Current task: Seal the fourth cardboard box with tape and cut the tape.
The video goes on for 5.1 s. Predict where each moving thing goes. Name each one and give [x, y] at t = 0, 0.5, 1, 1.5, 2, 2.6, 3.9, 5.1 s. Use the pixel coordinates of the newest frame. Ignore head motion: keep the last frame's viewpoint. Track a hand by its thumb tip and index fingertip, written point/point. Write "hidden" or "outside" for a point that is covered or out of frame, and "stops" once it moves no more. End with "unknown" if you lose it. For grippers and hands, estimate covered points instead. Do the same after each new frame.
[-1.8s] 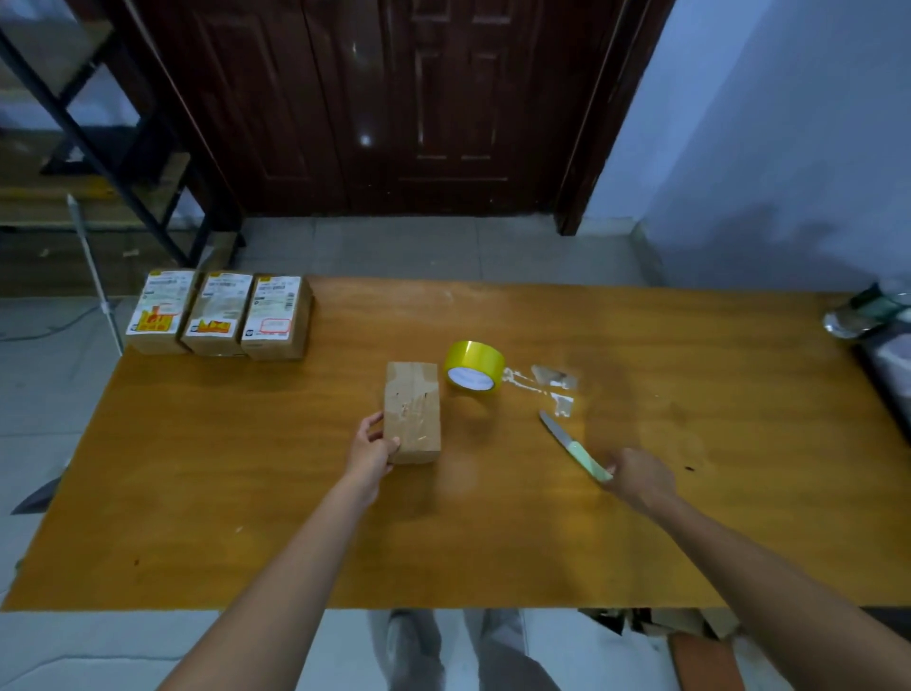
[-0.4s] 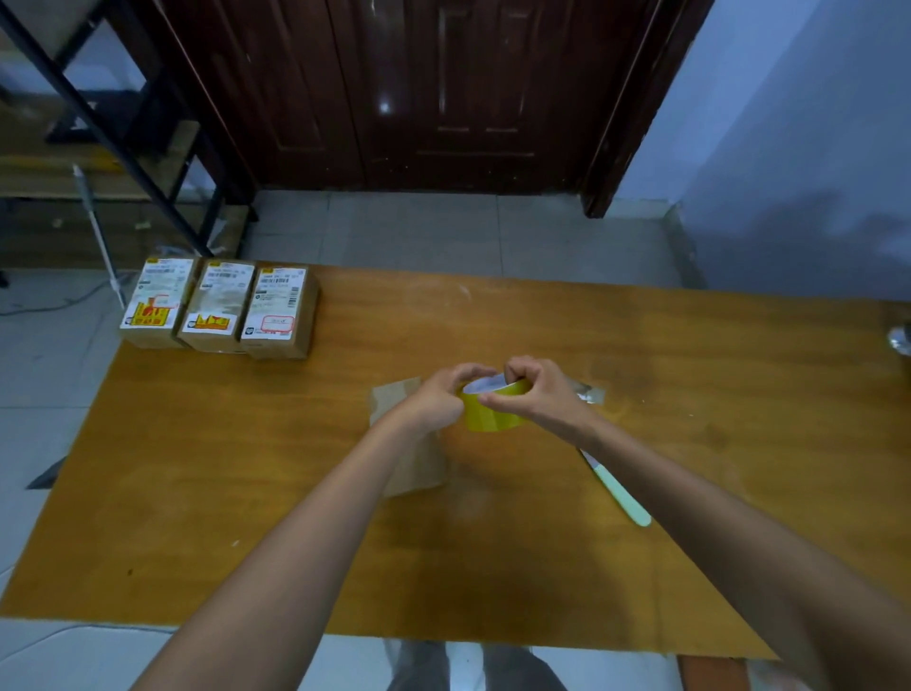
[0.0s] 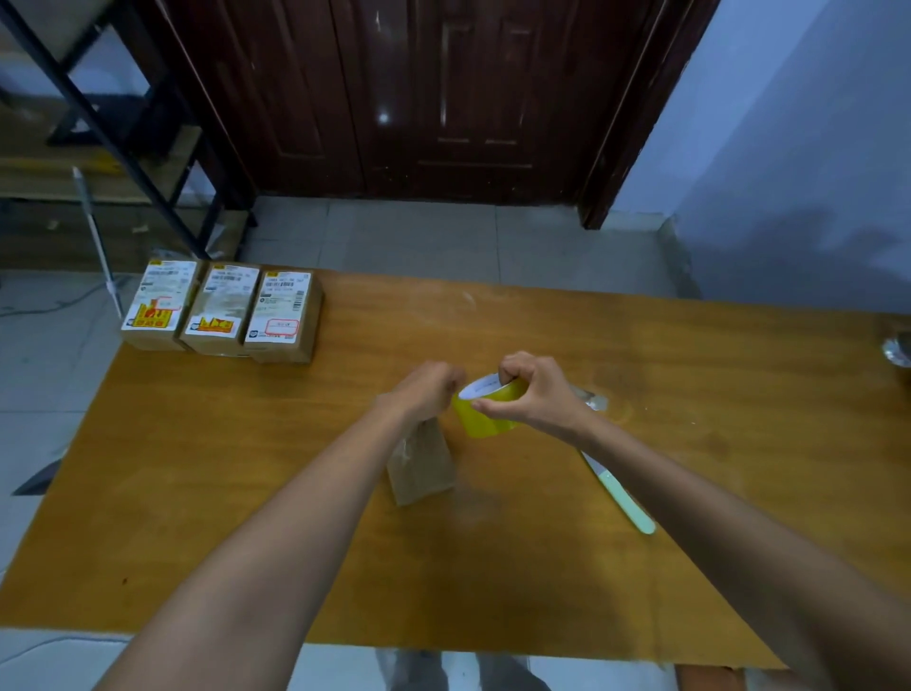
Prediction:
brown cardboard box: [419, 456] [419, 456] [419, 456] [419, 456] [409, 457] [444, 449] [450, 454] [450, 454]
yellow roll of clear tape: [490, 406] [521, 372] [628, 303] [670, 330] [610, 376] [623, 391] [602, 420] [570, 428]
left hand: [443, 399]/[454, 397] [435, 371]/[453, 376] [503, 346]/[527, 333] [471, 440]/[465, 429] [426, 490]/[409, 442] [461, 499]/[459, 442] [400, 454]/[389, 440] [380, 461]/[369, 459]
right hand: [474, 405]/[517, 396] [508, 368]/[549, 369] [626, 273]/[672, 296] [681, 293]/[736, 319] [612, 344]/[640, 361] [611, 357]/[661, 374] [594, 404]/[615, 418] [558, 413]/[582, 427]

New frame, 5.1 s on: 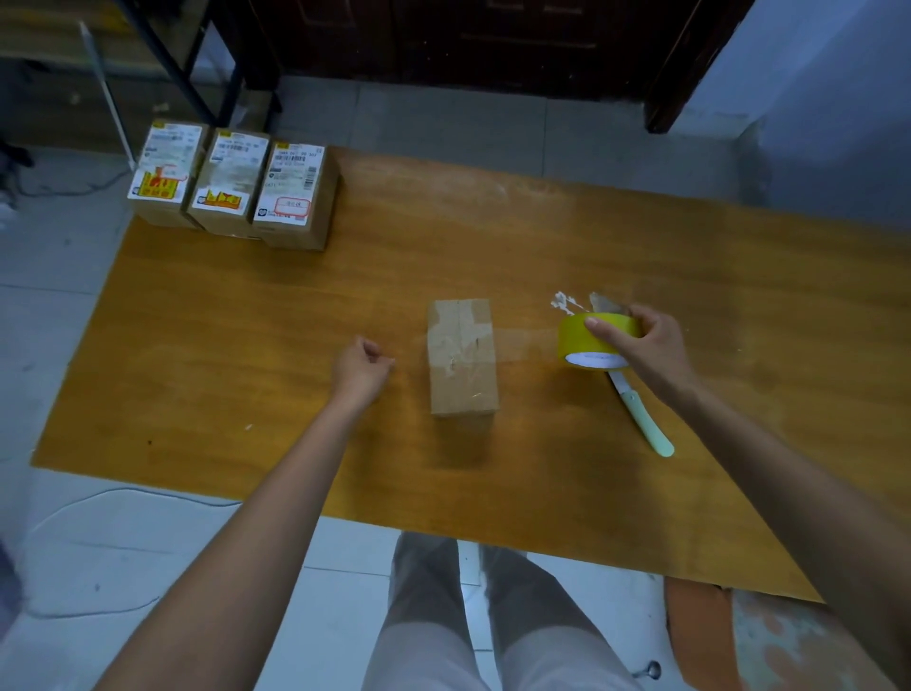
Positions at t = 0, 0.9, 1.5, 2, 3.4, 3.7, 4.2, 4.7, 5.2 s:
brown cardboard box: [463, 356] [463, 334] [400, 230] [384, 215] [415, 349] [396, 350] [383, 352] stops
yellow roll of clear tape: [598, 341] [622, 325] [656, 248] [631, 255] [595, 365] [574, 360] [587, 376] [558, 371] [558, 371]
knife with pale green handle: [638, 409] [638, 409] [638, 409] [638, 409] [638, 409] [638, 409] [643, 405] [648, 401] [557, 327]
left hand: [391, 359]/[380, 355] [497, 358]/[424, 317] [410, 235]/[351, 207] [389, 227]/[342, 189] [464, 317]/[455, 297] [424, 312]/[419, 295] [412, 314]/[409, 295] [395, 304]/[394, 288] [386, 308]/[385, 296]
right hand: [587, 321]/[611, 340] [629, 297]/[640, 308] [699, 253]/[727, 221] [671, 257]/[690, 230] [610, 384]/[616, 346] [594, 383]/[605, 344] [619, 403]/[609, 356] [639, 418]/[661, 414] [564, 347]/[562, 366]

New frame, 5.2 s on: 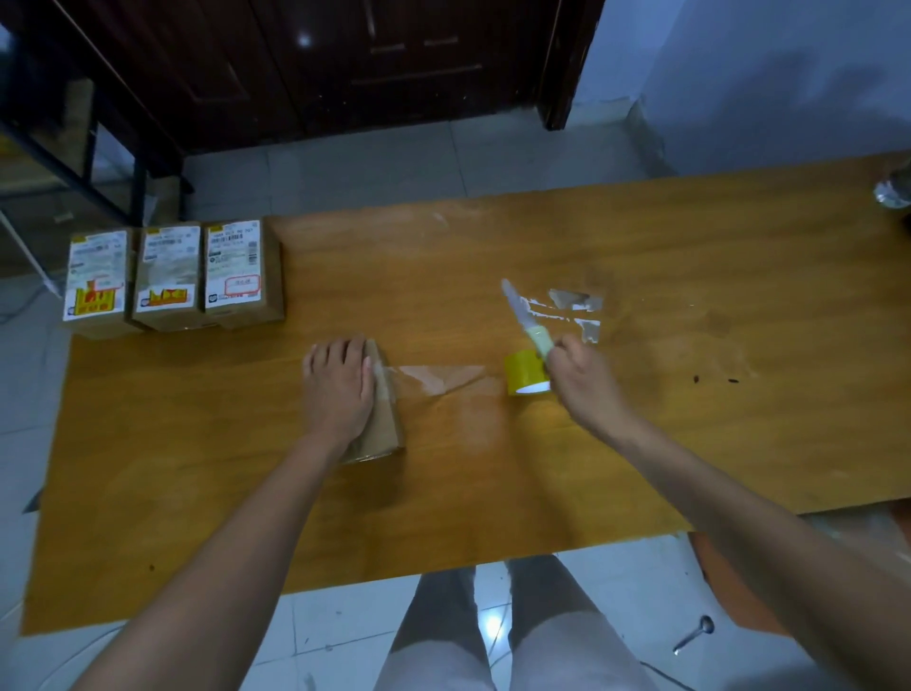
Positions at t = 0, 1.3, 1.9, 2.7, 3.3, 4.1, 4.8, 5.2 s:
brown cardboard box: [364, 402] [357, 405] [357, 406] [356, 405] [357, 405] [342, 409] [364, 308] [404, 279]
knife with pale green handle: [538, 333] [402, 420] [403, 422] [403, 417] [404, 420] [452, 454] [488, 443] [488, 443]
left hand: [363, 358]/[357, 346] [362, 362]/[359, 352] [364, 361]/[359, 351] [364, 360]/[359, 350] [365, 360]/[360, 352] [359, 364]/[313, 333] [397, 312]/[311, 255] [436, 287]/[348, 220]
right hand: [544, 348]/[546, 365] [399, 433]/[406, 447] [398, 436]/[410, 444] [395, 429]/[403, 437] [398, 432]/[404, 449] [488, 499]/[475, 461] [394, 287]/[425, 283] [403, 232]/[402, 249]

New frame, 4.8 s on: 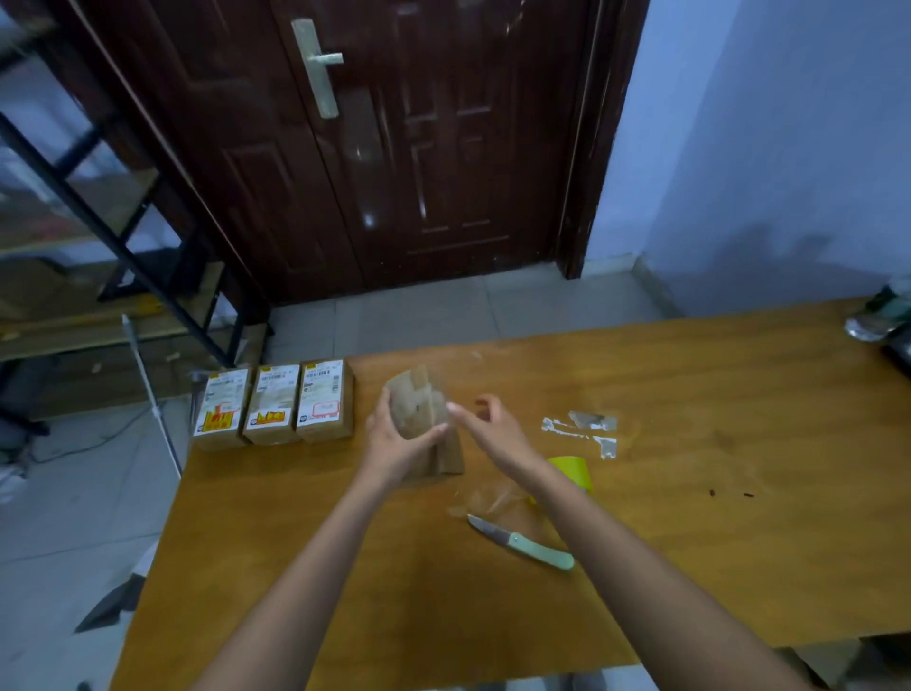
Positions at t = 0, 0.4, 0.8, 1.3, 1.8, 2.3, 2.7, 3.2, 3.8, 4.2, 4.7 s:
brown cardboard box: [423, 423] [455, 401] [449, 376] [474, 368] [472, 370] [479, 381] [485, 379] [459, 405] [420, 439] stops
knife with pale green handle: [521, 543] [521, 543] [521, 543] [521, 543] [521, 543] [521, 543] [521, 543] [521, 543] [520, 560] [530, 451] [610, 423]
left hand: [448, 426]/[386, 385] [478, 406]/[416, 361] [482, 380]/[409, 332] [456, 338]/[442, 334] [461, 341]/[444, 344] [453, 353]/[460, 358] [449, 344]/[468, 349] [445, 377]/[438, 384] [398, 416]/[396, 423] stops
right hand: [447, 407]/[468, 405] [455, 370]/[453, 380] [458, 343]/[466, 348] [480, 341]/[486, 347] [473, 341]/[490, 346] [507, 348]/[496, 373] [471, 360]/[492, 361] [523, 367]/[518, 405] [541, 542]/[524, 534] [542, 468]/[550, 461] [612, 436]/[625, 437]

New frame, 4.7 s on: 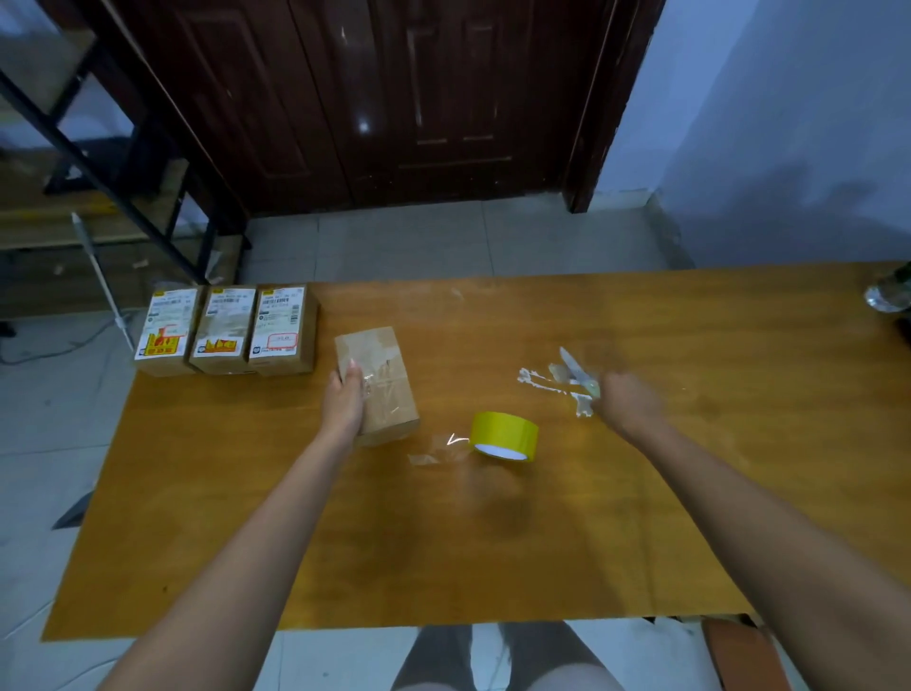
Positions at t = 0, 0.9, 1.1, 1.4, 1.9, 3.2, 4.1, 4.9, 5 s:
brown cardboard box: [376, 385] [427, 359] [466, 376] [465, 376] [465, 376] [465, 376] [477, 374] [431, 355] [421, 344]
yellow roll of clear tape: [504, 436] [502, 443] [500, 448] [501, 439] [477, 435] [554, 357] [550, 372] [580, 347] [575, 341]
knife with pale green handle: [589, 383] [607, 407] stops
left hand: [352, 357]/[351, 368] [405, 340]/[404, 349] [453, 355]/[444, 364] [437, 398]/[468, 382] [426, 443]/[440, 450] [435, 360]/[427, 355] [498, 378]/[454, 344] [461, 369]/[402, 331] [453, 359]/[392, 317]
right hand: [590, 396]/[603, 397] [486, 451]/[517, 451] [484, 459]/[522, 451] [488, 453]/[530, 442] [465, 448]/[508, 434] [537, 357]/[570, 349] [533, 368]/[554, 369] [550, 360]/[596, 352] [548, 357]/[591, 345]

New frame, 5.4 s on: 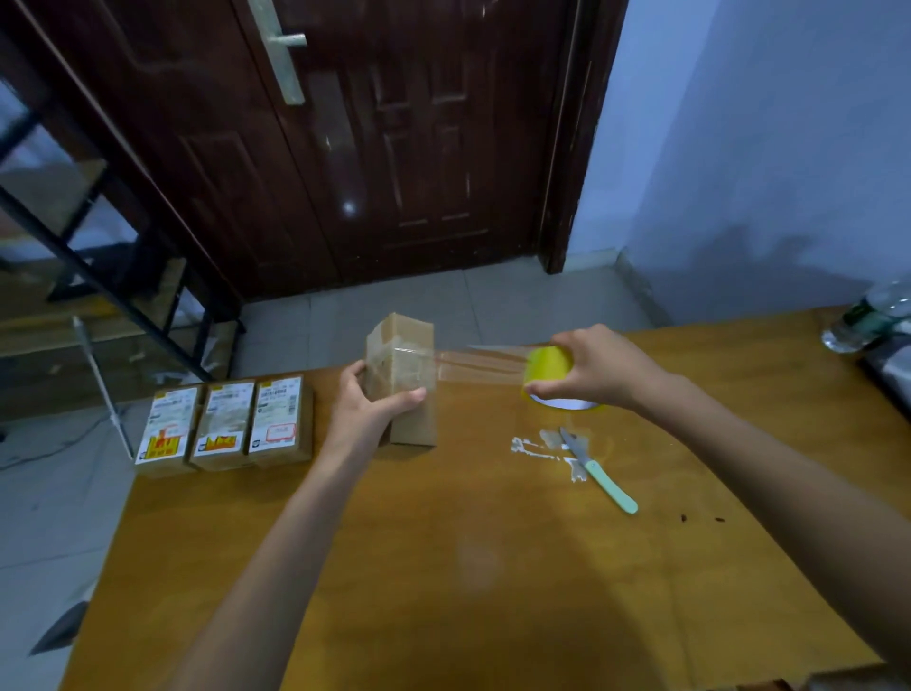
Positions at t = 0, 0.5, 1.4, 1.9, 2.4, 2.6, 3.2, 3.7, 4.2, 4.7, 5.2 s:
brown cardboard box: [403, 380] [409, 360] [438, 316] [454, 334] [475, 370] [484, 375] [448, 372] [423, 374] [444, 363] [466, 356] [496, 352]
yellow roll of clear tape: [559, 376] [550, 369] [529, 366] [534, 391] [585, 372] [606, 364] [550, 328] [556, 363] [549, 372] [534, 368] [583, 354]
left hand: [423, 391]/[368, 359] [416, 364]/[406, 344] [415, 316]/[457, 294] [424, 328]/[472, 309] [459, 347]/[459, 367] [528, 416]/[455, 366] [482, 407]/[422, 365] [455, 402]/[395, 365] [443, 392]/[447, 367] [460, 397]/[488, 373] [539, 388]/[478, 359]
right hand: [525, 388]/[568, 373] [514, 374]/[553, 363] [485, 371]/[523, 353] [481, 385]/[515, 367] [516, 389]/[535, 369] [527, 393]/[531, 322] [572, 324]/[580, 303] [576, 377]/[588, 351] [574, 382]/[574, 357] [546, 367]/[551, 347] [532, 354]/[533, 313]

